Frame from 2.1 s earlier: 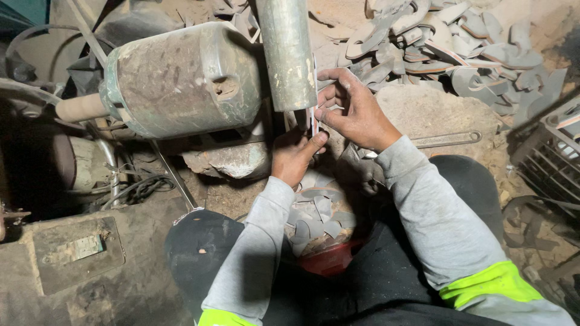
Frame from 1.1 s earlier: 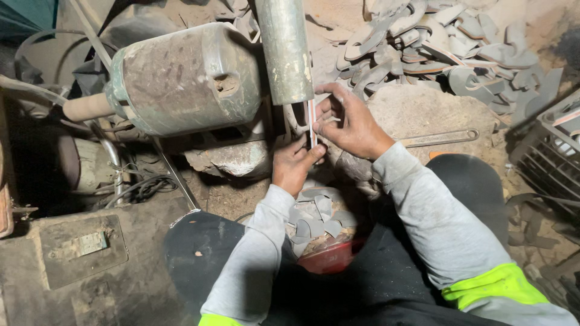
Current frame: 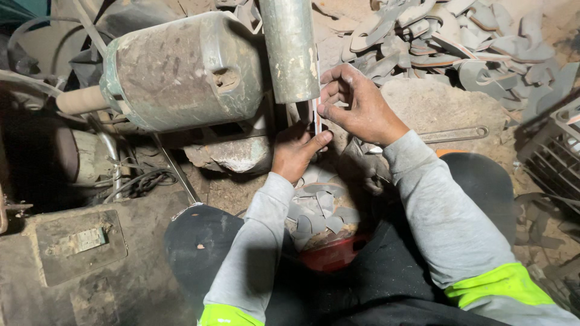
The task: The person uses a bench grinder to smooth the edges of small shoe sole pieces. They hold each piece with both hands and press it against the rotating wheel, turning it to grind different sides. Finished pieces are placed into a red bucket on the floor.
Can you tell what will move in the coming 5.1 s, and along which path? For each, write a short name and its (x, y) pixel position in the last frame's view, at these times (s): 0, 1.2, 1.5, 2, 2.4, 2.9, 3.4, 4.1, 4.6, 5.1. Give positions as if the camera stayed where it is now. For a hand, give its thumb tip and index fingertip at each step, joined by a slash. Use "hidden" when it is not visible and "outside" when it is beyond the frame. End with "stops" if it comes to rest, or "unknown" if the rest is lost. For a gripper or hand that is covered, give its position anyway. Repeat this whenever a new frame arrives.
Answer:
curved gray layered sole piece: (317, 116) (323, 123) (321, 128) (317, 124) (348, 142) (340, 116) (323, 106) (328, 106) (317, 119) (326, 106)
left hand: (327, 135)/(324, 122) (329, 162)/(314, 133) (331, 165)/(314, 138) (335, 164)/(326, 138) (322, 167)/(319, 140) (345, 155)/(319, 124) (328, 147)/(322, 120) (330, 149)/(321, 124) (323, 145)/(322, 125) (329, 148)/(325, 132)
right hand: (319, 111)/(320, 85) (330, 141)/(331, 119) (329, 147)/(330, 123) (326, 138)/(326, 117) (362, 153)/(333, 103) (348, 119)/(354, 95) (324, 116)/(328, 90) (329, 118)/(331, 91) (320, 113)/(325, 88) (326, 117)/(328, 93)

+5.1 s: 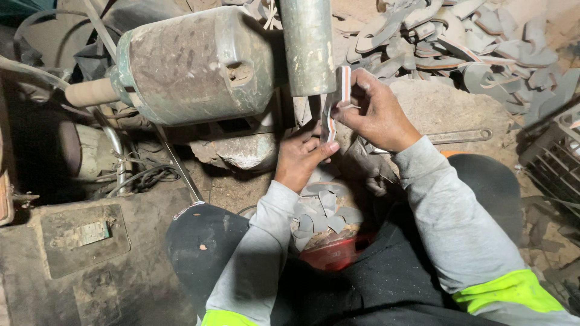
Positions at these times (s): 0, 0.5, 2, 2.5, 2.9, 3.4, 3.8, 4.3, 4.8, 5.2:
curved gray layered sole piece: (334, 104) (325, 129) (325, 124) (328, 141) (334, 107) (326, 120) (325, 153) (327, 136) (331, 107) (326, 118)
left hand: (336, 146)/(332, 131) (330, 158)/(327, 132) (332, 148)/(329, 126) (335, 176)/(322, 151) (338, 150)/(330, 121) (332, 146)/(333, 126) (335, 181)/(330, 159) (317, 162)/(298, 144) (335, 145)/(331, 122) (331, 141)/(333, 122)
right hand: (335, 114)/(337, 91) (328, 126)/(331, 111) (328, 114)/(332, 101) (330, 147)/(331, 129) (336, 116)/(341, 102) (329, 111)/(337, 93) (329, 153)/(328, 137) (340, 149)/(335, 131) (332, 114)/(337, 94) (329, 110)/(333, 87)

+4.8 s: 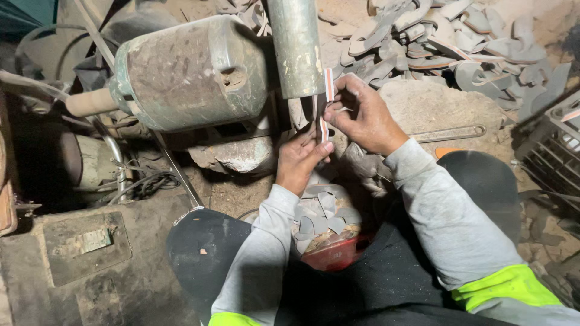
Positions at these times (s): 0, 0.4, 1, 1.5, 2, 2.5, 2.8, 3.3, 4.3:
curved gray layered sole piece: (325, 109) (320, 120) (311, 154) (314, 172) (310, 167) (166, 222) hidden hidden hidden
curved gray layered sole piece: hidden hidden hidden hidden hidden hidden (322, 176) (318, 157) (330, 109)
left hand: (330, 146)/(326, 123) (326, 142)/(327, 124) (310, 185)/(297, 165) (292, 180)/(280, 177) (305, 185)/(293, 169) (190, 251)/(147, 232) (180, 283)/(163, 274) (179, 253)/(172, 242) (339, 146)/(349, 152)
right hand: (326, 115)/(330, 95) (322, 111)/(326, 89) (327, 171)/(319, 131) (334, 174)/(319, 165) (330, 175)/(328, 165) (318, 188)/(323, 175) (308, 192)/(305, 185) (309, 167)/(318, 143) (324, 88)/(326, 85)

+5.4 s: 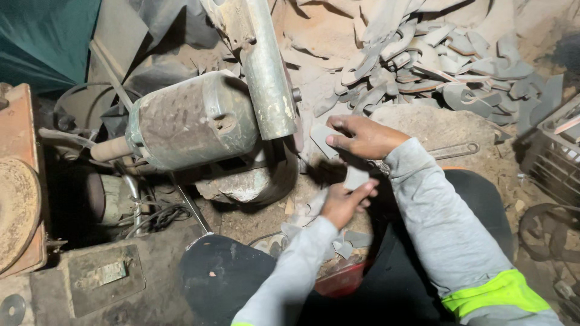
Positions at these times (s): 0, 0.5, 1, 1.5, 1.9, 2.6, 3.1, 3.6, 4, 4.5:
curved gray layered sole piece: (340, 154) (327, 143) (325, 139) (321, 137) (326, 137) (325, 153) (322, 142) (325, 161) (332, 149) (322, 172)
left hand: (370, 184)/(371, 193) (379, 171)/(379, 175) (375, 169)/(375, 175) (341, 172)/(350, 175) (323, 173)/(306, 161) (352, 173)/(361, 170) (345, 160)/(354, 158) (339, 180)/(338, 172) (339, 178)/(335, 171) (332, 182)/(337, 189)
right hand: (329, 140)/(328, 129) (319, 135)/(320, 129) (318, 128)/(320, 121) (316, 121)/(320, 112) (328, 128)/(325, 118) (318, 129)/(322, 126) (314, 115)/(323, 114) (325, 148)/(327, 133) (341, 139)/(346, 106) (334, 176)/(326, 159)

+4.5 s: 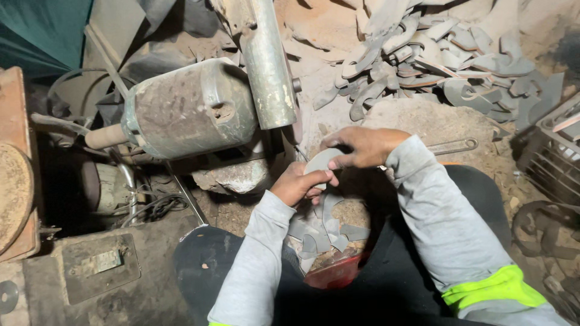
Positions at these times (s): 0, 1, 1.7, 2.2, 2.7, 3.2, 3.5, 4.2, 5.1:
curved gray layered sole piece: (321, 165) (330, 116) (330, 145) (319, 124) (345, 100) (314, 117) (312, 112) (310, 98) (338, 135)
left hand: (330, 175)/(335, 181) (355, 156)/(365, 167) (357, 166)/(356, 169) (376, 111)/(389, 101) (384, 90)/(396, 77) (363, 145)/(366, 136) (342, 164)/(347, 158) (325, 141)/(325, 145) (359, 166)/(358, 166)
right hand: (333, 169)/(325, 152) (323, 114)/(326, 111) (326, 142)/(339, 127) (323, 124)/(334, 125) (320, 118)/(326, 109) (319, 120)/(330, 114) (313, 120)/(322, 113) (307, 103)/(317, 96) (336, 133)/(344, 138)

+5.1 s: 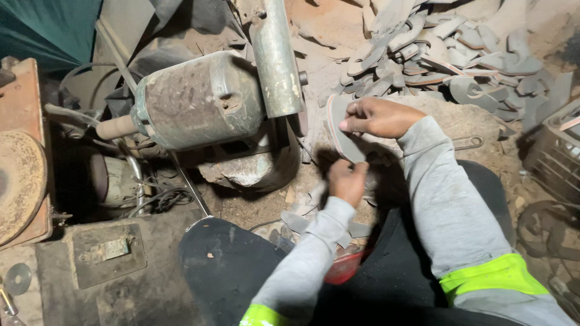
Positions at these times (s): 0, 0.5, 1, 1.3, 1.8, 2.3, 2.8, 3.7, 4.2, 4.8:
curved gray layered sole piece: (343, 129) (319, 115) (318, 106) (320, 118) (334, 151) (315, 152) (317, 122) (311, 128) (312, 139) (312, 127)
left hand: (364, 162)/(363, 162) (338, 143)/(346, 149) (334, 133)/(340, 137) (345, 144)/(353, 150) (334, 182)/(334, 186) (314, 180)/(317, 178) (330, 154)/(315, 137) (320, 142)/(320, 135) (328, 168)/(325, 151) (324, 161)/(321, 143)
right hand: (341, 127)/(349, 133) (319, 114)/(324, 113) (317, 103)/(321, 104) (320, 119)/(326, 120) (348, 145)/(362, 143) (330, 130)/(347, 131) (323, 134)/(323, 120) (314, 124)/(313, 106) (320, 151)/(318, 134) (316, 138)/(316, 120)

